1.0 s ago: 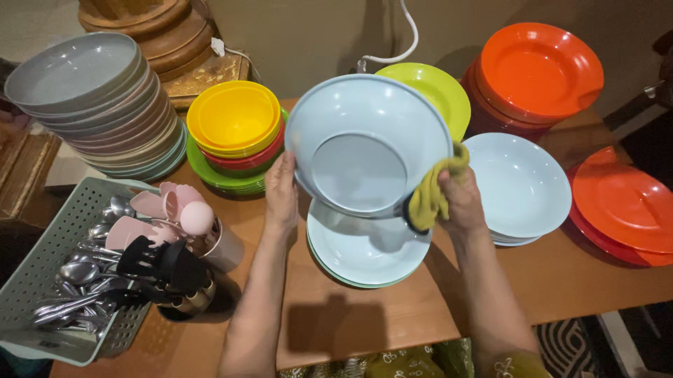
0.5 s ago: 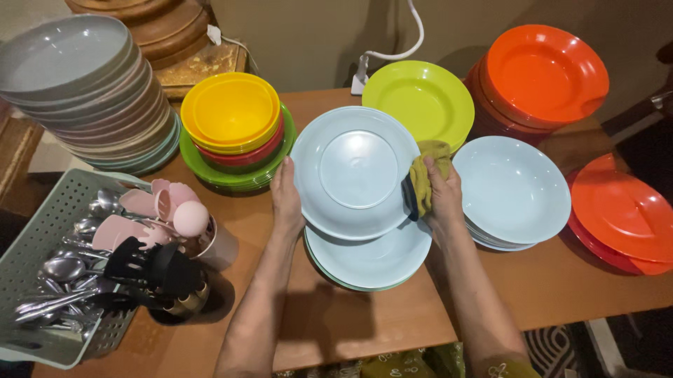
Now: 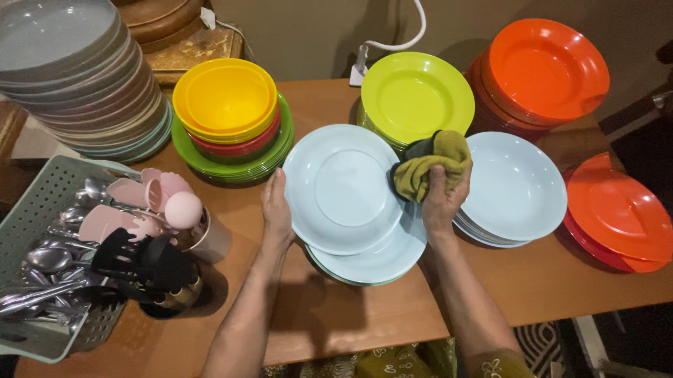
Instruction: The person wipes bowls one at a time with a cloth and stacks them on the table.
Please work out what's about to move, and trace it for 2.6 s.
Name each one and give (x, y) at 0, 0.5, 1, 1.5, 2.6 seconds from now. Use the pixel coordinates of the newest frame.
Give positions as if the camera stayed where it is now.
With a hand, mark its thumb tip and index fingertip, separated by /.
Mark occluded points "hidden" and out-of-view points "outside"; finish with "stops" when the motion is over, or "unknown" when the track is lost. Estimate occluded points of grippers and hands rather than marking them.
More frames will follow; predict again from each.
light blue bowl: (343, 189) (351, 193) (351, 187) (358, 184) (352, 182)
olive green cloth: (430, 165) (375, 184) (375, 183) (345, 174) (345, 169)
left hand: (277, 171)/(296, 163) (286, 181)/(307, 178) (291, 183)/(302, 186) (295, 187)/(306, 191) (293, 186)/(300, 184)
right hand: (438, 164)/(447, 148) (359, 210)/(369, 167) (362, 193)/(372, 159) (313, 221)/(304, 186) (304, 201)/(306, 163)

